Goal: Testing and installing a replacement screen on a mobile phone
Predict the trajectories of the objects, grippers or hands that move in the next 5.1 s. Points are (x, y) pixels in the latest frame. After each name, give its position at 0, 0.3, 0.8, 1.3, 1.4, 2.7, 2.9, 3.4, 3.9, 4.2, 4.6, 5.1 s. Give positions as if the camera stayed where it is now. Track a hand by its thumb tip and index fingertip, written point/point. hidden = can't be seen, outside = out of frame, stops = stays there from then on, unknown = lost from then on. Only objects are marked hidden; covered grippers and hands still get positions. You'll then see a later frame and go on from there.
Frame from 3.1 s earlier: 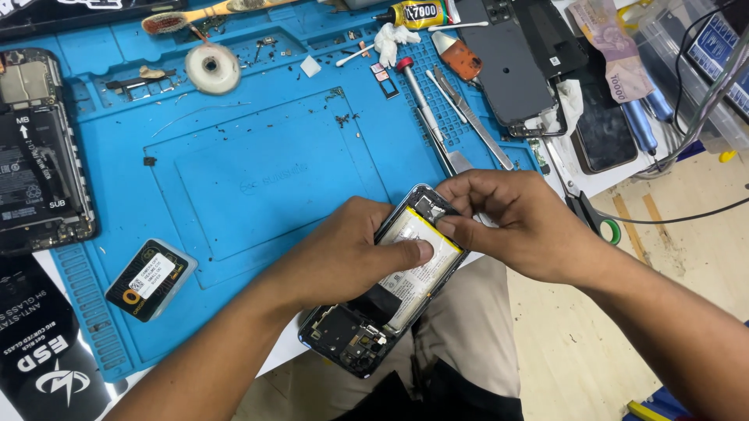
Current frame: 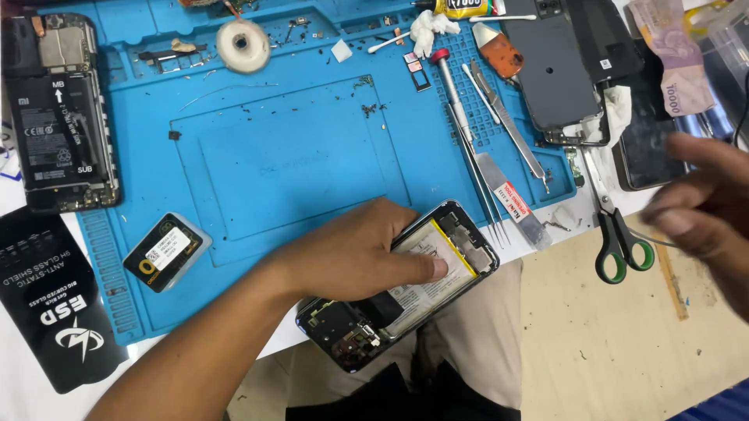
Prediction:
smartphone with exposed battery and no back cover: (398, 287) (398, 292) (394, 296) (392, 298) (392, 298) (392, 301) (391, 301) (404, 308) (396, 299) (397, 296) (401, 300) (406, 299)
left hand: (441, 270)/(441, 274) (440, 276)/(423, 280) (441, 279)/(418, 282) (441, 278)/(416, 283) (441, 278)/(413, 282) (440, 279)/(413, 284) (438, 280)/(411, 284) (430, 287)/(418, 300) (419, 281)/(402, 293) (420, 281)/(413, 290) (428, 283)/(413, 297) (429, 281)/(413, 298)
right hand: (642, 227)/(644, 145) (547, 249)/(539, 244) (500, 264)/(487, 257) (483, 263)/(474, 249) (482, 264)/(474, 251) (470, 261)/(470, 253) (469, 261)/(471, 255) (460, 270)/(467, 221) (454, 253)/(449, 228) (456, 253)/(447, 235) (467, 262)/(444, 237) (473, 260)/(453, 253)

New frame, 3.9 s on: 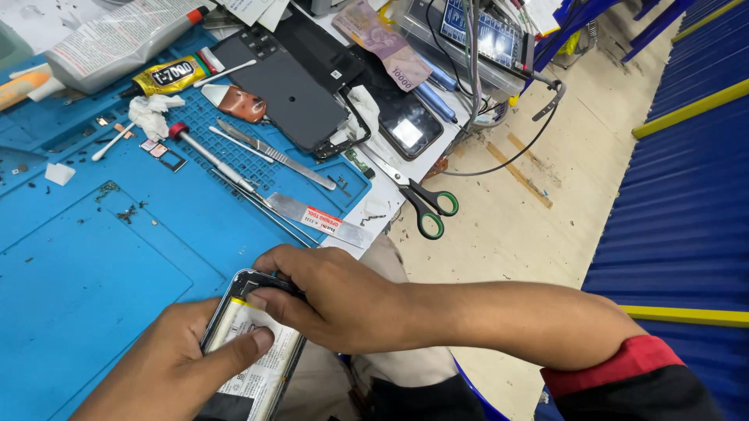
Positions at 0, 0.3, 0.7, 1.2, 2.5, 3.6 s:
left hand: (272, 331)/(264, 352) (271, 331)/(273, 342) (273, 330)/(271, 350) (270, 329)/(271, 352) (267, 329)/(276, 332) (255, 363)/(246, 349)
right hand: (259, 298)/(257, 274) (258, 298)/(251, 284) (272, 300)/(245, 288) (263, 301)/(247, 303) (295, 315)/(238, 264) (290, 299)/(288, 292)

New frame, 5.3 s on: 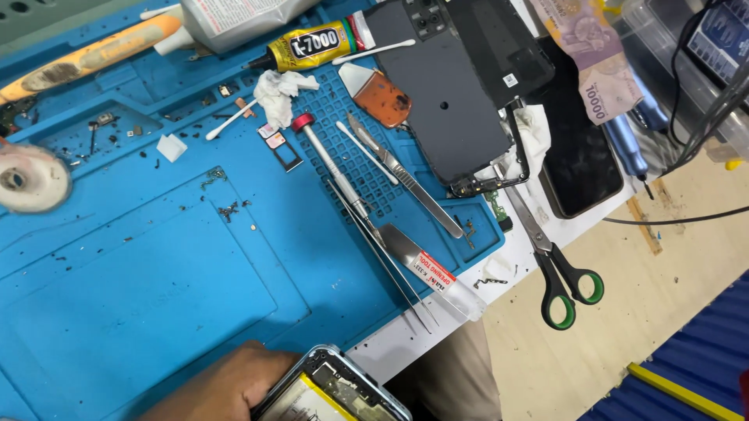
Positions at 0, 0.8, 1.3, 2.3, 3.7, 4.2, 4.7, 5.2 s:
smartphone with exposed battery and no back cover: (328, 395) (316, 417) outside outside outside outside outside outside
left hand: outside/(333, 402) outside/(372, 398) (343, 417)/(346, 397) outside/(329, 420) (347, 405)/(334, 411) (349, 404)/(336, 413) (351, 409)/(340, 420) outside

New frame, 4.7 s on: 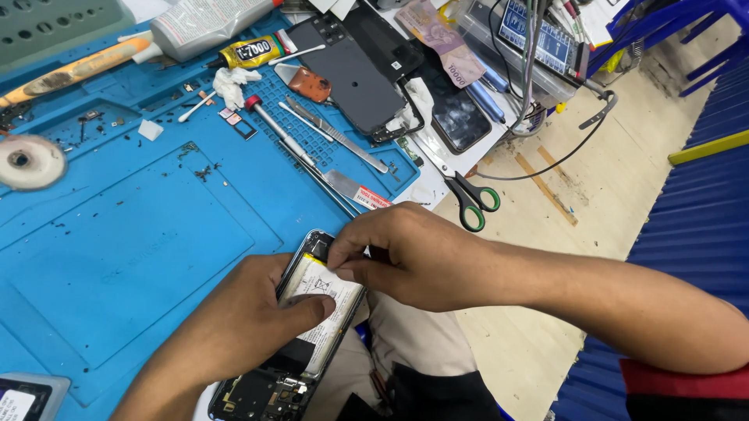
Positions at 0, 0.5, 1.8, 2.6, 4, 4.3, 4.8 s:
left hand: (327, 300)/(320, 309) (325, 297)/(308, 306) (318, 301)/(300, 308) (324, 304)/(305, 309) (326, 316)/(334, 313) (327, 311)/(338, 303) (326, 308)/(323, 314)
right hand: (341, 272)/(332, 275) (347, 266)/(332, 261) (330, 272)/(324, 270) (325, 282)/(324, 223) (344, 316)/(320, 280) (332, 299)/(318, 285) (332, 267)/(322, 272)

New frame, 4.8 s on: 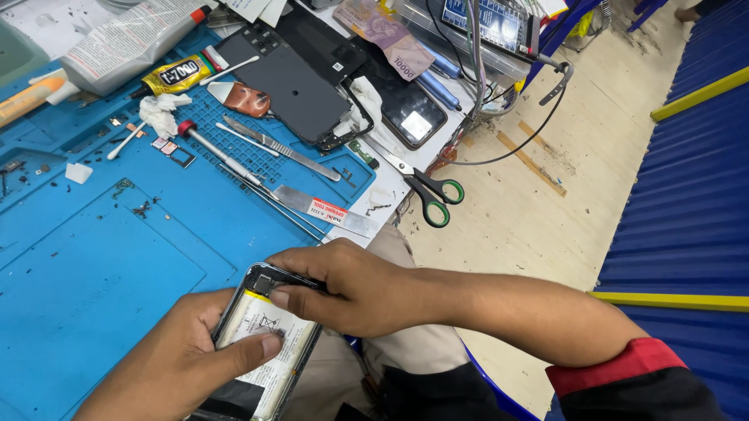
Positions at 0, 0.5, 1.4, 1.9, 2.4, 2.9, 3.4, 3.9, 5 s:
smartphone with exposed battery and no back cover: (258, 353) (252, 360) (240, 260) (185, 276) (191, 303) (187, 331) (197, 322) (214, 306) (219, 270)
left hand: (289, 331)/(289, 336) (286, 344)/(302, 328) (67, 280)/(200, 238) (192, 304)/(226, 241) (91, 280)/(144, 209) (139, 340)/(145, 267) (162, 296)/(163, 238) (178, 283)/(176, 225) (165, 249)/(152, 211)
right hand: (276, 295)/(271, 300) (299, 327)/(255, 297) (306, 282)/(279, 206) (240, 363)/(249, 258) (221, 388)/(201, 256) (241, 420)/(199, 314) (238, 320)/(178, 302) (256, 282)/(174, 322) (290, 305)/(269, 265)

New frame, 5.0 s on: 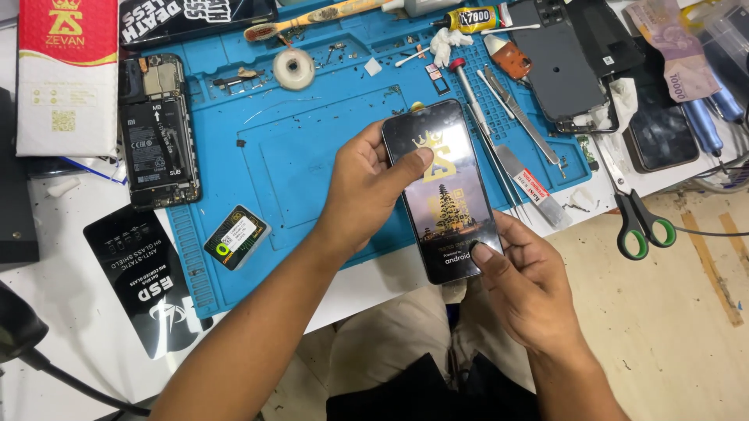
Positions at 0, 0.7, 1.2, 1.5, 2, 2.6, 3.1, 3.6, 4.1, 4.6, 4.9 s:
smartphone with exposed battery and no back cover: (442, 192) (420, 189) (397, 196) (499, 212) (531, 245) (551, 275) (538, 324) (546, 322) (540, 321) (544, 328) (561, 297)
left hand: (428, 154)/(420, 122) (363, 120)/(326, 80) (312, 104)/(283, 62) (429, 128)/(432, 120) (431, 84)/(432, 84) (480, 144)/(486, 87) (533, 295)/(530, 280) (542, 316)/(542, 291) (519, 329)/(538, 289) (526, 349)/(544, 328) (428, 99)/(416, 105)
right hand: (481, 250)/(472, 210) (450, 233)/(442, 190) (434, 248)/(422, 208) (510, 281)/(511, 238) (554, 305)/(527, 248) (577, 316)/(541, 278) (554, 331)/(507, 295) (562, 332)/(504, 300) (564, 340)/(503, 297) (571, 344)/(536, 325) (587, 329)/(556, 295)

